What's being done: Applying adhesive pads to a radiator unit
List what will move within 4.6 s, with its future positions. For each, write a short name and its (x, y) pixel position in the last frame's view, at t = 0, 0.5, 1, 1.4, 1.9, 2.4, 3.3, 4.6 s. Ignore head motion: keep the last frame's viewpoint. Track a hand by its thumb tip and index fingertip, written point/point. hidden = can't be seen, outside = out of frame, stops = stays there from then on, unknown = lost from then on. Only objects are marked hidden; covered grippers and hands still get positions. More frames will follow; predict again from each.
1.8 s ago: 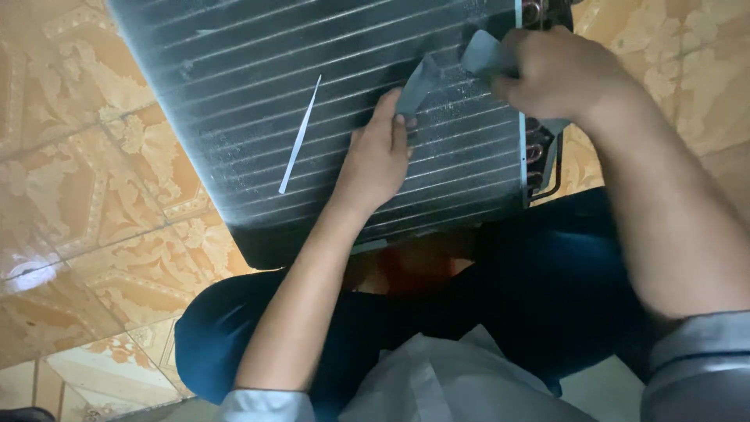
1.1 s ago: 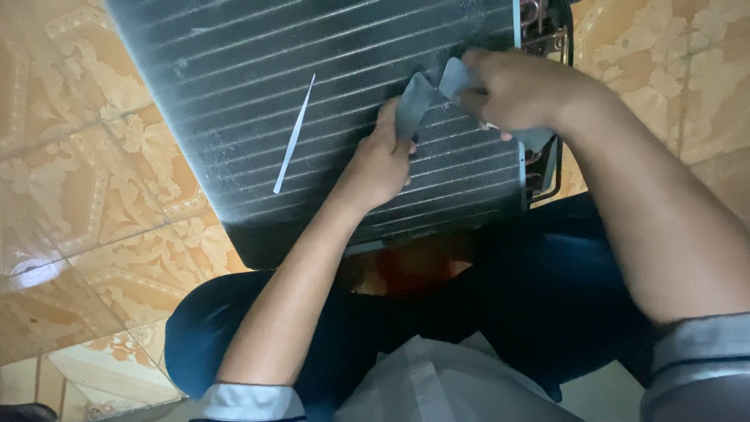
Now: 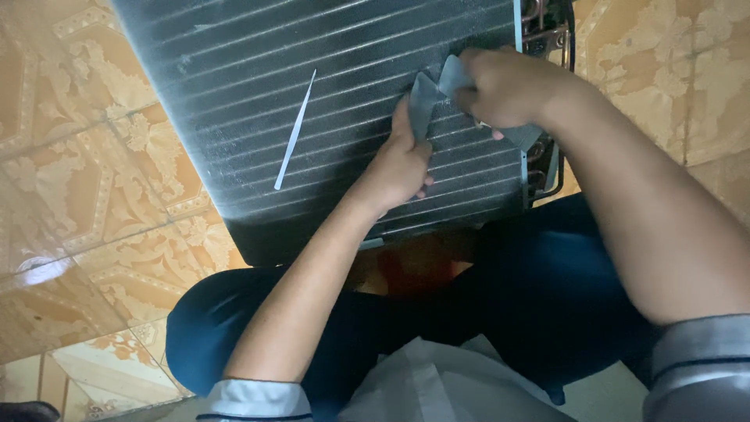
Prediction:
narrow grey metal blade: (422, 108) (421, 105) (420, 105) (421, 105) (413, 110) (428, 118) (432, 124) (434, 125)
wide grey metal scraper: (478, 96) (474, 94) (471, 96) (470, 96) (492, 85) (480, 104) stops
left hand: (421, 143)/(410, 92) (425, 136)/(412, 89) (426, 140)/(405, 84) (427, 142)/(413, 86) (419, 145)/(405, 88) (430, 151)/(417, 99) (441, 157)/(417, 105) (447, 162)/(428, 108)
right hand: (469, 96)/(471, 85) (466, 92)/(467, 74) (464, 93)/(470, 89) (466, 96)/(465, 87) (482, 85)/(490, 75) (483, 99)/(483, 98) (477, 103)/(482, 109) (479, 106)/(484, 113)

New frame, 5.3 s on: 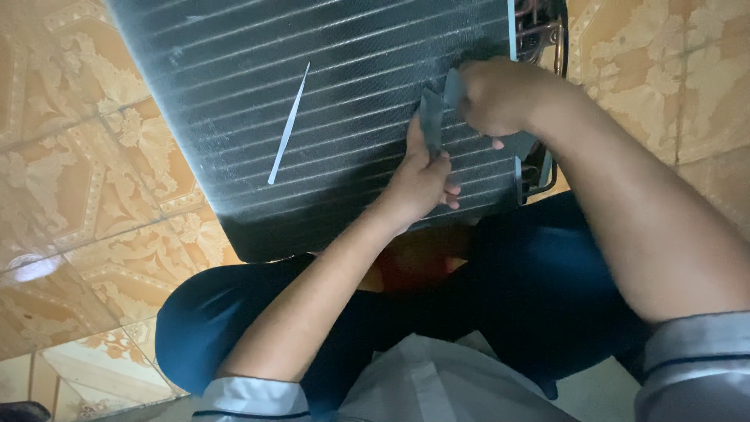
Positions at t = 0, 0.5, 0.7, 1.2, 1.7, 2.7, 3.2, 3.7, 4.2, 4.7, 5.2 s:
narrow grey metal blade: (431, 123) (429, 123) (430, 123) (431, 123) (430, 122) (432, 122) (430, 120) (428, 119) (421, 119) (312, 97) (349, 151)
wide grey metal scraper: (476, 107) (475, 103) (475, 103) (472, 105) (452, 94) (473, 107) (473, 119) (477, 111) (473, 112) (458, 85) (448, 105)
left hand: (446, 156)/(423, 103) (445, 158)/(423, 109) (445, 157)/(425, 106) (443, 155)/(423, 108) (445, 158)/(422, 107) (442, 158)/(426, 108) (441, 155)/(425, 105) (440, 156)/(422, 108) (431, 150)/(414, 99) (287, 163)/(294, 93) (312, 182)/(326, 149)
right hand: (476, 107)/(480, 108) (479, 100)/(479, 104) (473, 101)/(477, 104) (473, 105)/(477, 103) (468, 116)/(472, 103) (469, 104)/(474, 106) (477, 121)/(477, 130) (492, 114)/(484, 112) (478, 114)/(475, 112) (466, 97)/(455, 73) (486, 135)/(452, 83)

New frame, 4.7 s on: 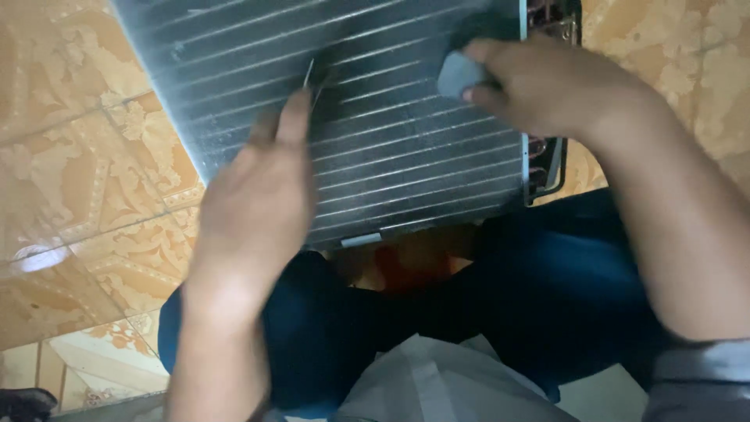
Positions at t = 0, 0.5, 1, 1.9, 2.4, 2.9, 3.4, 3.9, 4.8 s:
narrow grey metal blade: (316, 96) (356, 152) (373, 159) (405, 139) (419, 127) (418, 134) (425, 135) (425, 138) (426, 142)
wide grey metal scraper: (471, 80) (459, 101) (456, 100) (461, 110) (469, 120) (463, 121) (474, 132) stops
left hand: (290, 166)/(297, 92) (317, 185)/(331, 150) (337, 193)/(348, 165) (376, 178)/(382, 154) (394, 179)/(400, 139) (419, 173)/(404, 143) (413, 175)/(405, 141) (422, 178)/(399, 121) (422, 176)/(404, 128)
right hand: (479, 93)/(467, 68) (499, 134)/(464, 77) (496, 131)/(479, 96) (493, 130)/(480, 111) (486, 138)/(487, 118) (500, 148)/(497, 141) (485, 133)/(491, 153) (477, 133)/(483, 146) (473, 133)/(483, 152)

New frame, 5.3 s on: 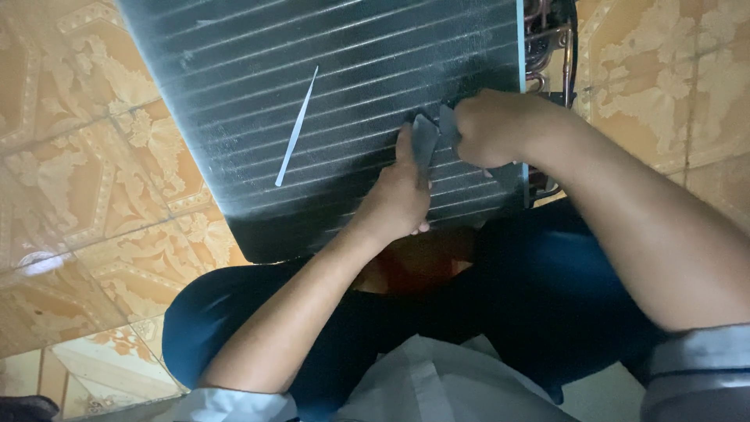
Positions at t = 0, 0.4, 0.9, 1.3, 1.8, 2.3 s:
left hand: (424, 184)/(401, 134) (422, 183)/(401, 136) (424, 177)/(401, 135) (431, 181)/(406, 134) (436, 183)/(405, 135) (436, 183)/(409, 121)

